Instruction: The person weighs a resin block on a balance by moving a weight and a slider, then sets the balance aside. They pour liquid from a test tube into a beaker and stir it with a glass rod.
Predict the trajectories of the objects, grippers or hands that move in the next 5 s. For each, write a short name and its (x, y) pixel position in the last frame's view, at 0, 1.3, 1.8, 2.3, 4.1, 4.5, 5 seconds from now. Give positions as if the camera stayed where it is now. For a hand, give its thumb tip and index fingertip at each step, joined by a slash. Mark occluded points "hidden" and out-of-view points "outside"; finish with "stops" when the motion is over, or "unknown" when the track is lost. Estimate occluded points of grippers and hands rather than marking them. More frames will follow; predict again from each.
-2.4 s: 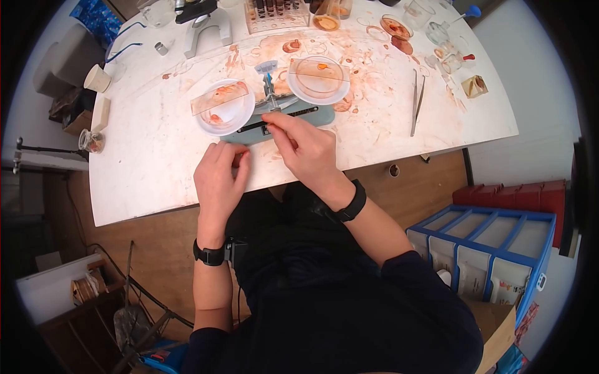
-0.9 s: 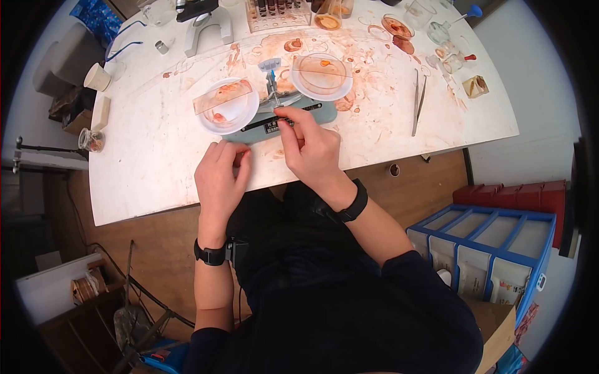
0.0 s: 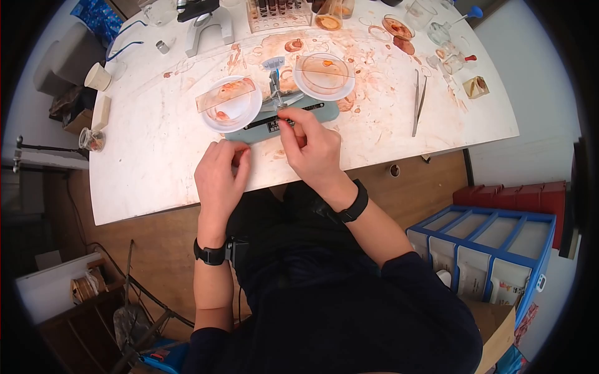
small balance slider: (280, 115) (291, 112) (298, 109) (298, 109) (299, 109) (304, 108) (310, 107)
right hand: (283, 123)/(283, 114) (294, 118)/(296, 108) (308, 124)/(315, 121) (324, 132)/(337, 143) (302, 116)/(302, 106) (307, 114)/(307, 105) (319, 120)/(322, 114)

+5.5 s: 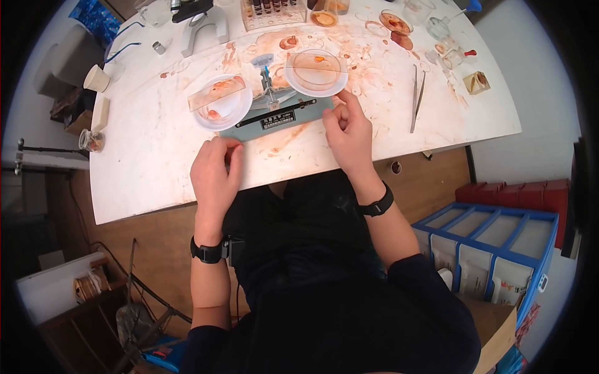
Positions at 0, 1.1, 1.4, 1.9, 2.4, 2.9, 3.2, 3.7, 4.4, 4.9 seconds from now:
petri dish with orange-spotted glass slide: (316, 68) (316, 68) (316, 68) (316, 68) (316, 68) (316, 68) (316, 68) (325, 56) (395, 45) (394, 46)
left hand: (237, 148)/(234, 147) (234, 149)/(217, 123) (234, 150)/(208, 122) (232, 150)/(206, 119) (232, 150)/(204, 119) (231, 150)/(197, 121) (230, 150)/(202, 124) (231, 150)/(207, 125) stops
right hand: (324, 113)/(330, 96) (319, 117)/(329, 88) (321, 116)/(336, 87) (323, 116)/(334, 89) (328, 113)/(338, 88) (314, 88)/(333, 49) (311, 86)/(327, 46) (321, 72)/(342, 35) (387, 49)/(397, 32) (388, 52)/(398, 37)

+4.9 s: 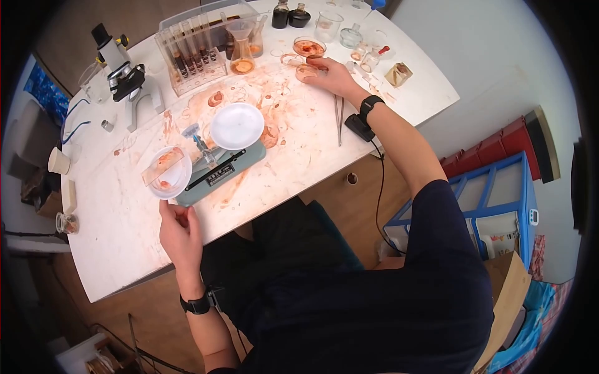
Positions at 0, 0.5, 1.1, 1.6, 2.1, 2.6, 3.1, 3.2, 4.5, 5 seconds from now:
petri dish with orange-spotted glass slide: (310, 71) (297, 63) stops
petri dish with red-smeared glass slide: (164, 168) (164, 168) (164, 168) (164, 168) (164, 168) (164, 168) (164, 168) (164, 168) (156, 113) (304, 49)
right hand: (305, 79)/(312, 61) (293, 74)/(297, 57) (297, 64)/(299, 57) (300, 64)/(304, 57) (301, 67)/(305, 55) (297, 73)/(302, 53) (242, 55)/(240, 45) (209, 73)/(204, 62) (155, 131)/(142, 89) (296, 64)/(301, 42)

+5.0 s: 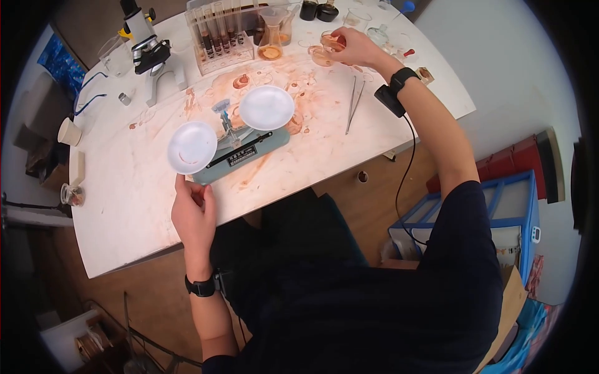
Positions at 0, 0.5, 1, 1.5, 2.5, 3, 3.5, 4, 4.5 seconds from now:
petri dish with red-smeared glass slide: (333, 42) (333, 57) (352, 58) (350, 60) (358, 68) stops
metal tweezers: (354, 105) (354, 105) (354, 105) (354, 105) (354, 105) (365, 112) stops
left hand: (206, 189)/(183, 169) (205, 189)/(183, 169) (205, 188)/(182, 168) (205, 188)/(183, 167) (205, 189)/(184, 168) (206, 189)/(185, 168) (208, 189)/(181, 166) (224, 181)/(205, 144) (226, 182)/(210, 149)
right hand: (325, 56)/(331, 36) (330, 72)/(337, 52) (352, 63)/(358, 46) (349, 66)/(357, 52) (367, 92)/(352, 91) (373, 110)/(365, 110) (317, 142)/(310, 112) (286, 162)/(289, 126) (288, 158)/(290, 120)

